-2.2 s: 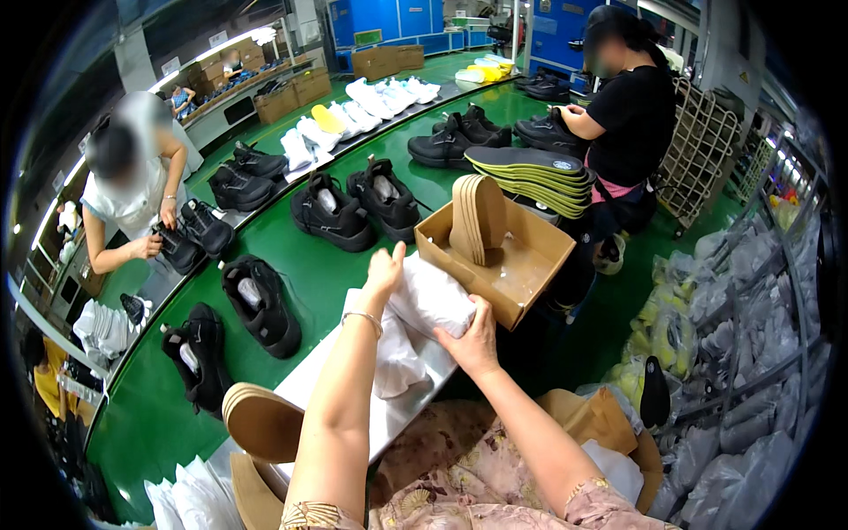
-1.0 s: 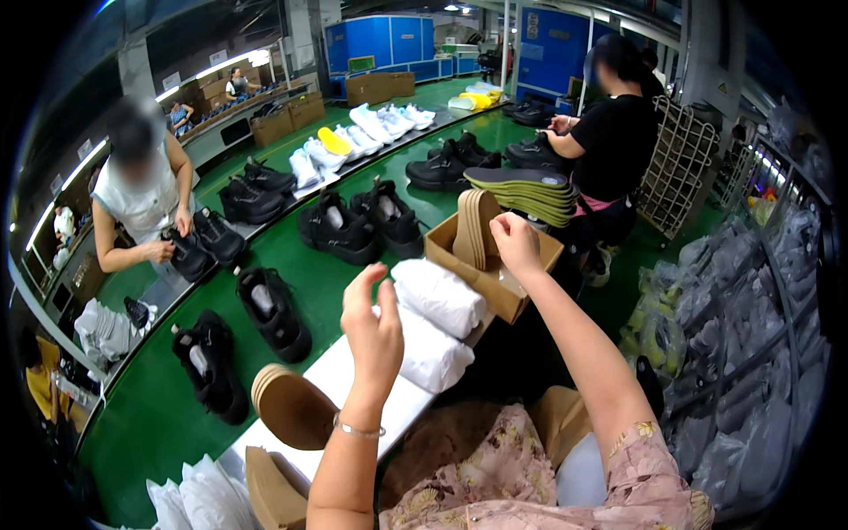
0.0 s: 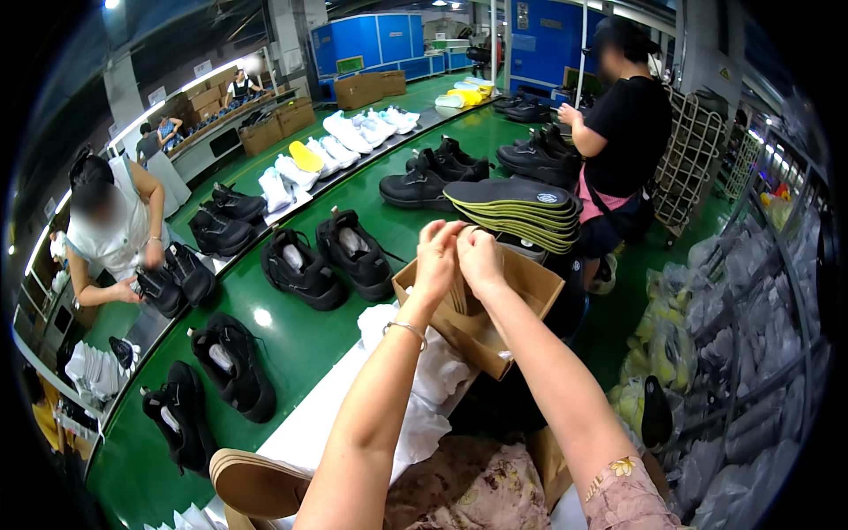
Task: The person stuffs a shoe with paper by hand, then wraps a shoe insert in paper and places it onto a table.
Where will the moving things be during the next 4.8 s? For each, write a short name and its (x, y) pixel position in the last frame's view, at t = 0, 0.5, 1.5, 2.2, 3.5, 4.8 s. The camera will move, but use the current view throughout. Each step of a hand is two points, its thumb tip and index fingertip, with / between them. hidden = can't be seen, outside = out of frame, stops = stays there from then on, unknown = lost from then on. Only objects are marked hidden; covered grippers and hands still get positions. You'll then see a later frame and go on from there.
brown cardboard shoe insert: (469, 285) (527, 279) (482, 501) (479, 503) (504, 422) hidden
white wrapping paper sheet: (570, 511) (570, 511) (611, 515) (595, 519) (564, 476) (470, 479)
left hand: (449, 238)/(457, 225) (456, 234)/(451, 216) (472, 486)/(485, 488) (471, 488)/(478, 490) (503, 471)/(505, 460) (440, 461)/(462, 441)
right hand: (459, 238)/(462, 250) (579, 266)/(571, 273) (572, 502)/(570, 503) (602, 486)/(610, 476) (538, 469)/(536, 466) (482, 455)/(497, 397)

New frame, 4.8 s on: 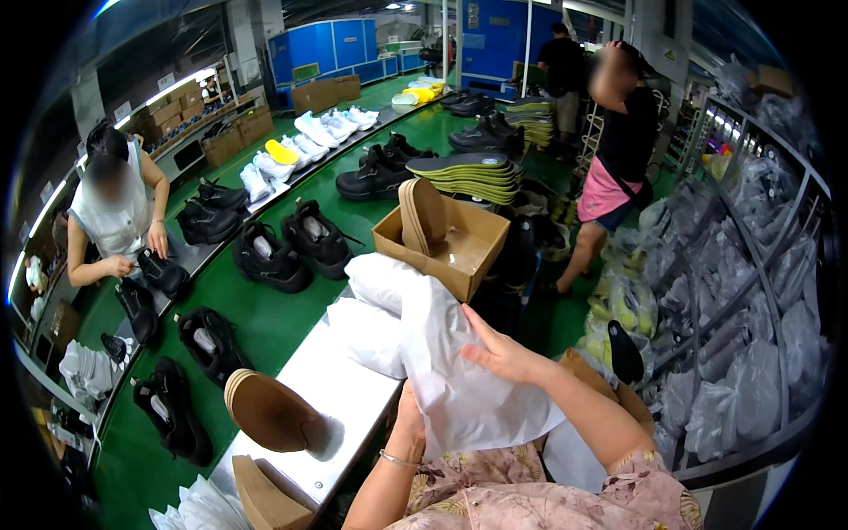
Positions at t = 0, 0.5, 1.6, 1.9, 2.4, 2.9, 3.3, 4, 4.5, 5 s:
white wrapping paper sheet: (457, 371) (456, 368) (446, 331) (456, 360) (449, 359) (451, 369) (426, 332) (391, 329) (400, 332) (378, 329)
left hand: (429, 367)/(445, 352) (446, 381)/(452, 374) (448, 368)/(433, 346) (434, 384)/(452, 365) (426, 381)/(448, 363) (446, 383)/(451, 361) (428, 341)/(446, 332) (386, 339)/(411, 317) (379, 352)/(429, 318) (382, 359)/(415, 332)
right hand: (463, 350)/(468, 307) (466, 365)/(474, 323) (452, 379)/(491, 310) (502, 358)/(480, 356) (491, 356)/(479, 355) (492, 353)/(476, 338) (479, 387)/(493, 328) (457, 353)/(457, 356) (471, 376)/(445, 341) (467, 371)/(453, 363)

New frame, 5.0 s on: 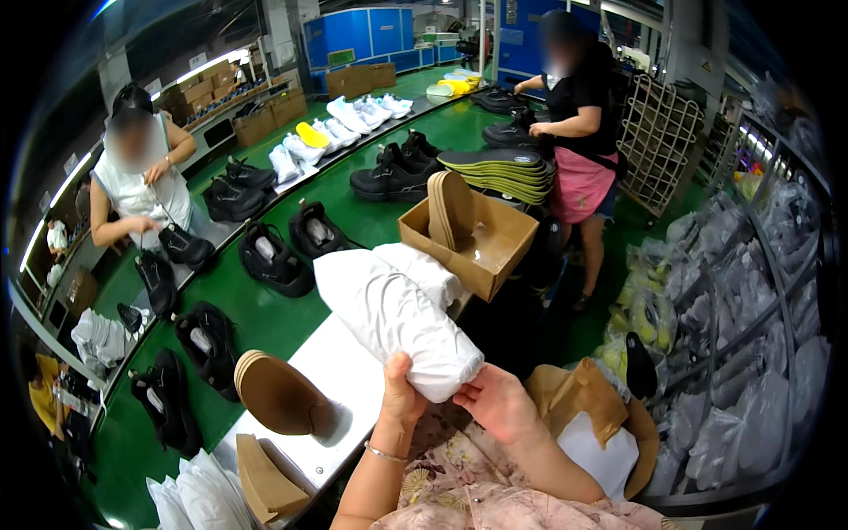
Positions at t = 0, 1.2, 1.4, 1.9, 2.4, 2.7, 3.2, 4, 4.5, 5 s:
white wrapping paper sheet: (398, 322) (441, 376) (433, 370) (403, 327) (396, 328) (408, 329) stops
brown cardboard shoe insert: hidden (454, 208) (454, 208) (454, 208) (454, 208) (454, 208) (454, 207) (463, 207) (501, 184) (567, 337)
left hand: (399, 353)/(435, 328) (390, 364)/(381, 353) (363, 336)/(386, 334) (356, 289)/(368, 295) (361, 300)/(351, 296) (361, 298)/(346, 287) (401, 210)/(396, 200) (448, 191)/(449, 180) (438, 183)/(430, 168) (532, 320)/(540, 324)
right hand: (483, 373)/(470, 364) (478, 423)/(509, 375) (458, 409)/(485, 354) (410, 349)/(441, 310) (407, 361)/(436, 323) (460, 330)/(468, 315) (460, 200)/(461, 203) (450, 204)/(453, 210) (522, 183)/(519, 182) (600, 290)/(588, 287)

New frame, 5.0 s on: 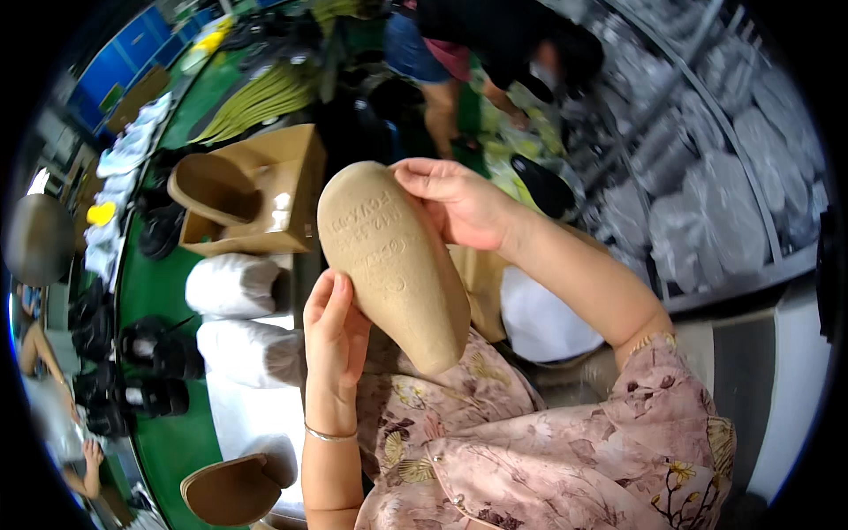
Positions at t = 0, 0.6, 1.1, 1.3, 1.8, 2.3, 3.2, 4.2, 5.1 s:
brown cardboard shoe insert: (394, 265) (415, 353) (433, 348) (436, 350) (439, 346) (414, 292) (286, 316) (310, 313) hidden
white wrapping paper sheet: (546, 315) (548, 307) (546, 308) (550, 307) (545, 310) (491, 294) (351, 391) (394, 346) (369, 351)
left hand: (338, 274)/(354, 266) (381, 359)/(388, 361) (403, 350)/(406, 351) (405, 351)/(408, 351) (409, 346)/(411, 347) (410, 319)/(403, 315) (344, 359)/(331, 345) (307, 355)/(272, 336) (337, 370)/(334, 337)
right hand: (402, 173)/(384, 178) (519, 321)/(528, 315) (522, 319)/(527, 313) (517, 312)/(525, 303) (531, 308)/(533, 310) (502, 313)/(495, 313) (303, 330)/(311, 287) (371, 342)/(344, 297) (345, 356)/(312, 299)

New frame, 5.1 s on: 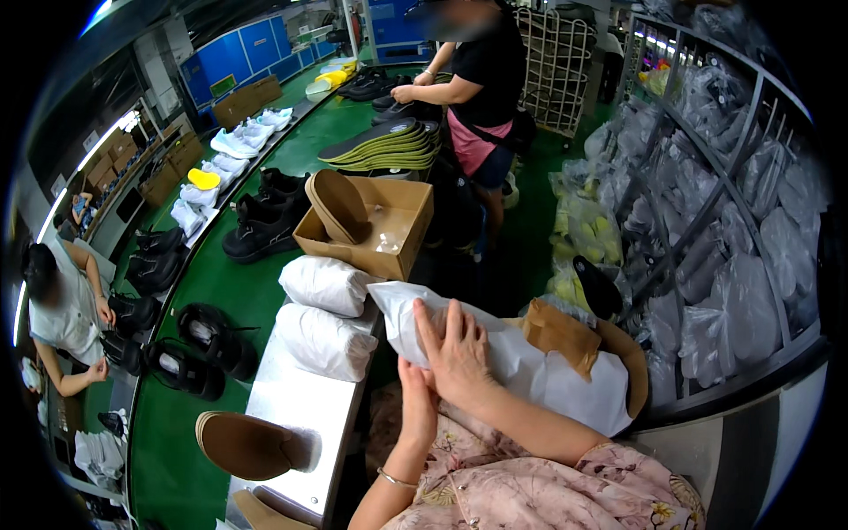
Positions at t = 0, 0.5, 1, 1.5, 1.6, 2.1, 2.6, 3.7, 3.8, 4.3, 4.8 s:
white wrapping paper sheet: (457, 347) (433, 361) (416, 356) (422, 354) (410, 356) (385, 343) (362, 317) (281, 186) (260, 185) (243, 207) (217, 241)
left hand: (413, 368)/(414, 347) (400, 358)/(408, 341) (383, 376)/(401, 331) (381, 358)/(408, 327) (372, 354)/(403, 325) (361, 358)/(399, 318) (334, 337)/(364, 289) (227, 186)/(280, 181) (208, 203)/(259, 191) (210, 204)/(254, 196) (190, 247)/(223, 232)
right hand: (422, 362)/(422, 301) (462, 332)/(447, 339) (452, 333)/(442, 335) (444, 324)/(434, 304) (450, 325)/(441, 304) (470, 428)/(466, 318) (456, 373)/(434, 304) (372, 192)/(342, 212) (358, 166)/(324, 192) (292, 207)/(280, 223) (284, 218)/(262, 238)

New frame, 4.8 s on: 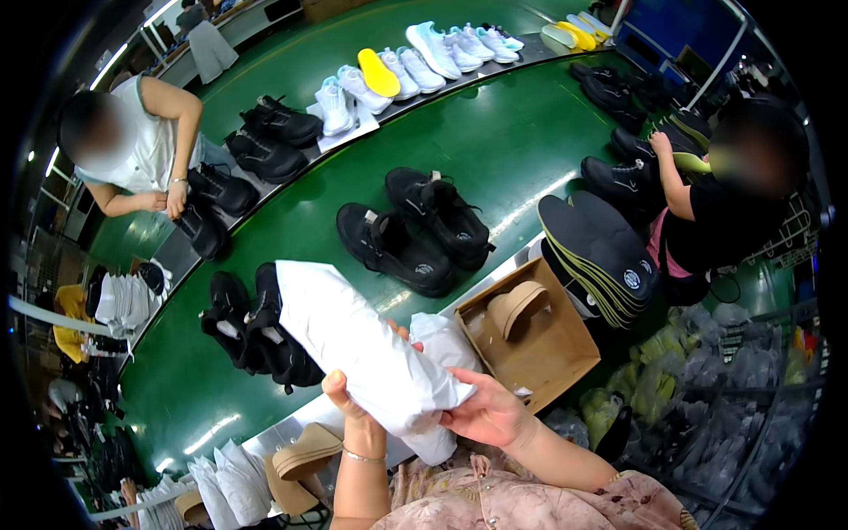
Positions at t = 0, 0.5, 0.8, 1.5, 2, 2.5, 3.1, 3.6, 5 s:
white wrapping paper sheet: (371, 351) (375, 344) (377, 347) (408, 346) (414, 358) (397, 359) (378, 348) (378, 324) (410, 299)
left hand: (336, 376)/(380, 317) (329, 354)/(363, 322) (331, 356)/(368, 319) (362, 339)/(386, 313) (362, 354)/(404, 322) (356, 362)/(408, 322) (351, 359)/(385, 312) (370, 333)/(390, 309) (358, 274)/(383, 267)
right hand: (464, 397)/(426, 370) (465, 376)/(451, 364) (440, 388)/(434, 387) (477, 398)/(466, 385) (458, 396)/(449, 382) (450, 395)/(432, 379) (444, 383)/(429, 371) (395, 378)/(447, 313) (416, 317)/(440, 269)

